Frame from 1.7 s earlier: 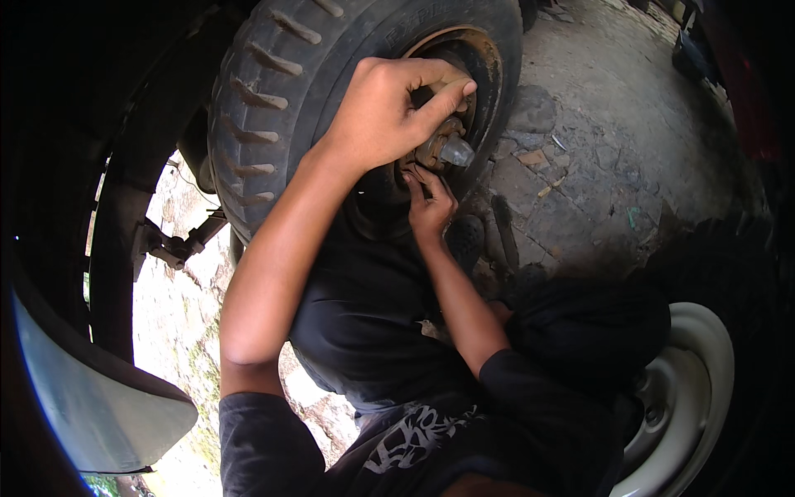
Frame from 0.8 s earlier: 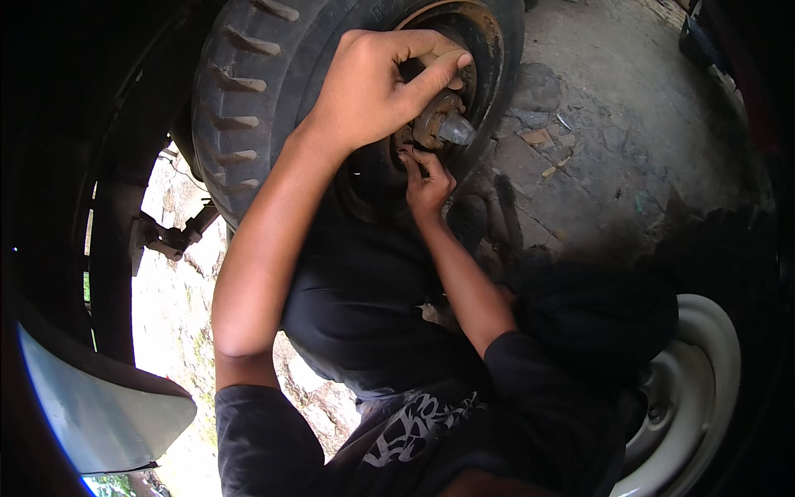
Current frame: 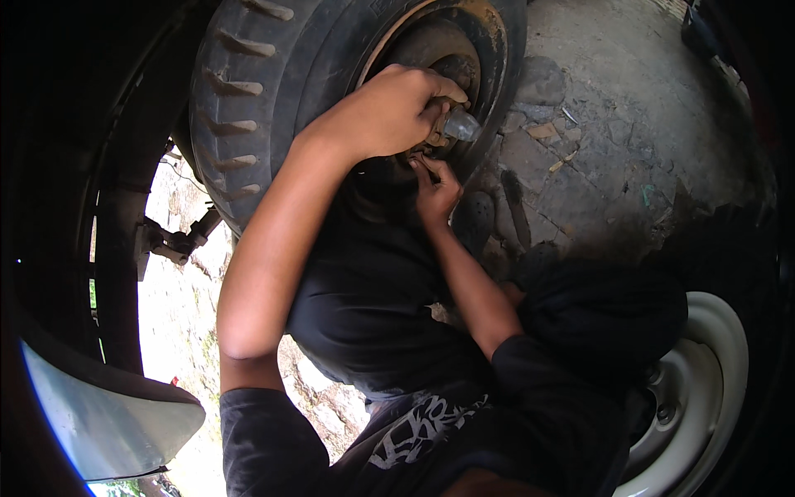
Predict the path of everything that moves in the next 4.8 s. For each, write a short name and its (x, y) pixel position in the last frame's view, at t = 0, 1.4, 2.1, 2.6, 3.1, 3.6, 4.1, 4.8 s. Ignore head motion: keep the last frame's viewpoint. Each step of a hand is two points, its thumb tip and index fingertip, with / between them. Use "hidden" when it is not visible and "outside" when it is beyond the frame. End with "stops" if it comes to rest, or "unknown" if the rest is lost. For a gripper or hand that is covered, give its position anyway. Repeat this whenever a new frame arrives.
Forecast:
small piece of brown sandpaper: (417, 158) (441, 146) (436, 148) (437, 146) (454, 140) (449, 141) (456, 139) (446, 143)
left hand: (445, 105)/(459, 93) (424, 181)/(405, 133) (440, 211)/(418, 158) (440, 215)/(417, 160) (433, 218)/(414, 166) (438, 223)/(422, 168) (446, 229)/(432, 172) (447, 225)/(434, 170)
right hand: (413, 161)/(420, 158) (436, 145)/(444, 144) (431, 146)/(437, 149) (431, 147)/(437, 147) (448, 141)/(455, 139) (445, 139)/(450, 137) (450, 132)/(453, 132) (442, 141)/(446, 139)

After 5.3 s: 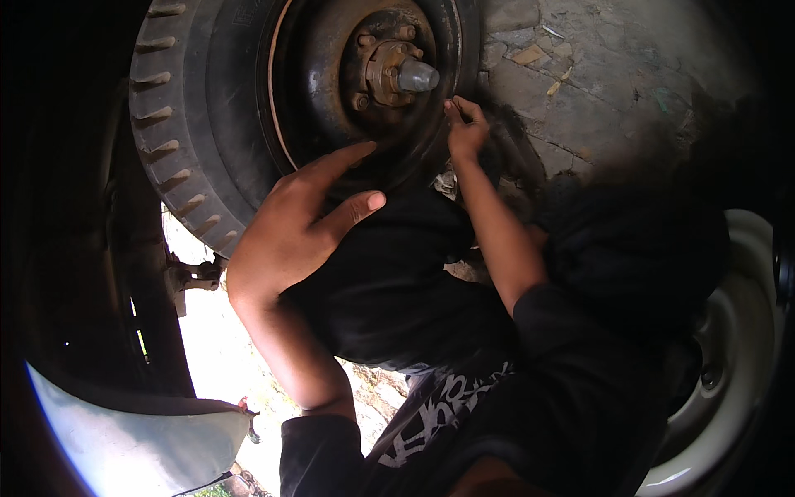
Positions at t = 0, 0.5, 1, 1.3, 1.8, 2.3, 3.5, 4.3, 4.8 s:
small piece of brown sandpaper: (452, 102) (468, 56) (478, 52) (490, 30) (410, 3) (411, 6) (417, 32) (408, 15) (432, 26)
left hand: (386, 199)/(365, 149) (386, 166)/(378, 118) (420, 91)/(410, 49) (412, 175)/(420, 95) (406, 129)/(420, 68) (413, 74)/(416, 46) (400, 83)/(401, 68) (411, 63)/(407, 56) (414, 62)/(405, 57)
right hand: (445, 102)/(453, 100) (464, 52)/(471, 46) (474, 50)/(475, 43) (484, 24)/(482, 23) (404, 24)/(414, 5) (395, 41)/(414, 4) (406, 54)/(423, 25) (388, 37)/(421, 19) (397, 30)/(429, 29)

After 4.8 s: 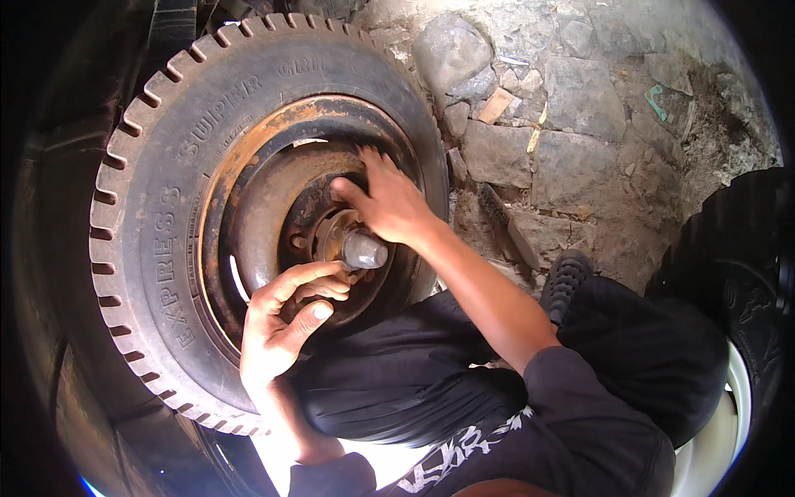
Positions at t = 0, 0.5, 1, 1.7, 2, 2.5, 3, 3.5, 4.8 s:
small piece of brown sandpaper: (363, 154) (331, 169) (288, 189) (248, 240) (264, 243) (270, 222) hidden hidden (306, 252)
left hand: (334, 308)/(333, 263) (333, 325)/(330, 276) (248, 312)/(244, 267) (227, 401)/(231, 375) (234, 398)/(231, 383) (175, 348)/(150, 338) (174, 346)/(150, 336) (175, 346)/(162, 340) (289, 299)/(275, 276)
right hand: (324, 196)/(366, 147) (306, 231)/(344, 155) (284, 263)/(303, 174) (272, 295)/(250, 229) (290, 282)/(262, 223) (320, 270)/(271, 221) (331, 298)/(286, 245) (327, 288)/(297, 225) (312, 224)/(306, 194)

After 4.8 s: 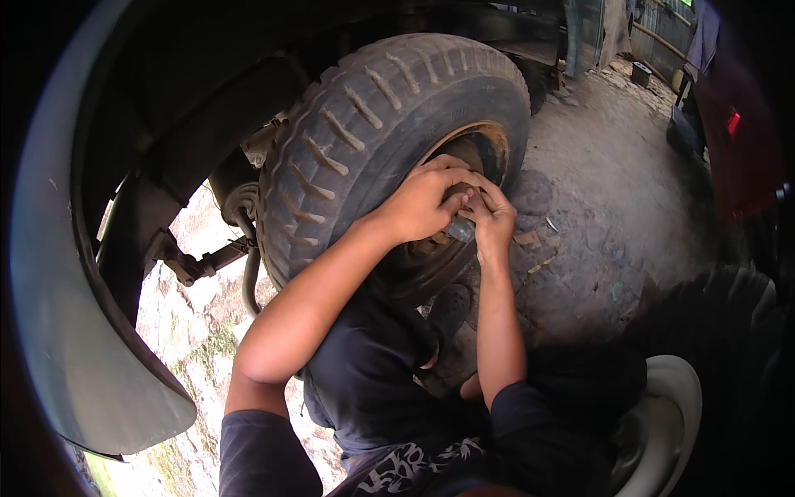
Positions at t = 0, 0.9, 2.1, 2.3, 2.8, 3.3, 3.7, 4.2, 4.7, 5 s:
small piece of brown sandpaper: (467, 193) (476, 199) (480, 195) (478, 172) hidden hidden hidden hidden (443, 152) (450, 152)
left hand: (461, 197)/(479, 180) (466, 190)/(471, 188) (476, 188)/(473, 187) (475, 200)/(481, 180) (453, 78)/(443, 69) (441, 66)/(433, 46) (445, 62)/(434, 55) (436, 77)/(427, 45) (426, 78)/(399, 34) (428, 87)/(399, 34)
right hand: (467, 188)/(471, 174) (488, 197)/(483, 188) (484, 181)/(485, 175) (488, 175)/(469, 166) (440, 148)/(470, 152) (442, 145)/(467, 143) (460, 138)/(482, 142) (415, 158)/(450, 144) (417, 156)/(453, 143) (430, 151)/(463, 147)

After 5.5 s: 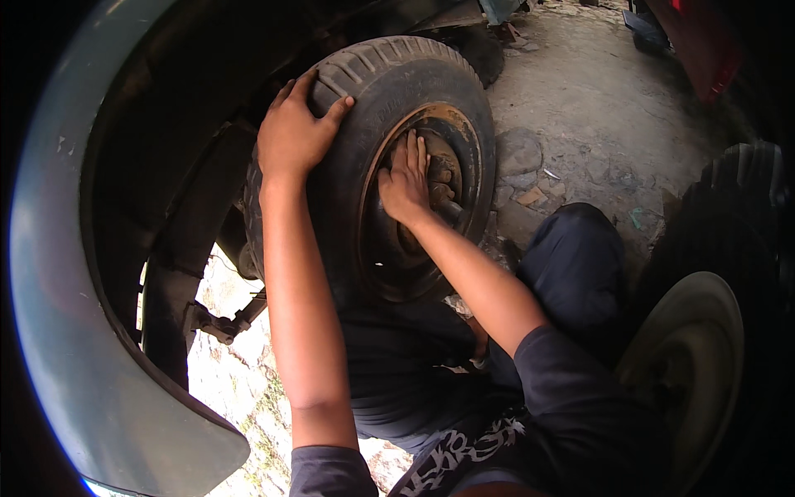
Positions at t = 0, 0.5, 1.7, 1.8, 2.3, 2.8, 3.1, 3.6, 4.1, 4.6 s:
small piece of brown sandpaper: (402, 143) (422, 137) hidden hidden hidden (398, 161) (415, 146) (414, 153) hidden hidden
right hand: (386, 168)/(411, 134) (398, 147)/(429, 126) (376, 192)/(398, 151) (390, 161)/(414, 132) (380, 179)/(397, 144) (378, 187)/(409, 147) (386, 168)/(422, 137) (380, 173)/(427, 145) (370, 235)/(404, 196) (378, 255)/(396, 212)

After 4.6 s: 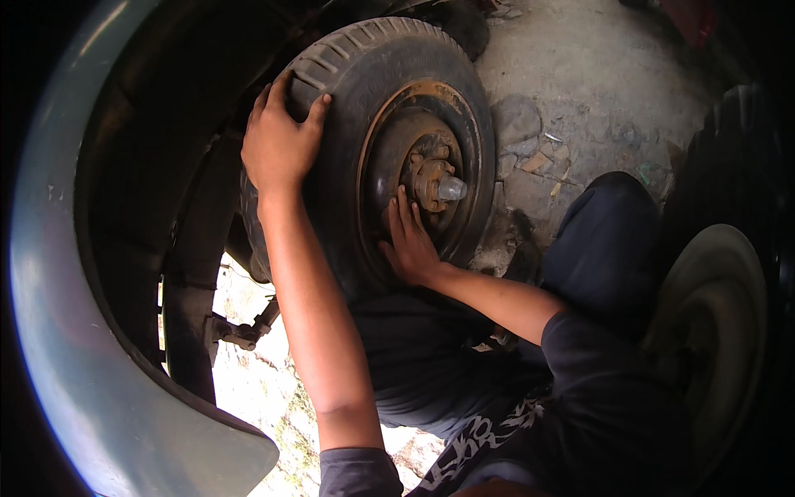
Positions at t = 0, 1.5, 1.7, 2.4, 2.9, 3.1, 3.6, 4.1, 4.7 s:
small piece of brown sandpaper: hidden (387, 154) hidden hidden hidden hidden hidden hidden (379, 198)
right hand: (384, 243)/(394, 198) (377, 186)/(400, 143) (378, 219)/(398, 175) (378, 215)/(401, 170) (375, 239)/(395, 189) (378, 258)/(390, 209) (374, 262)/(384, 210) (364, 235)/(380, 185) (370, 235)/(384, 185)

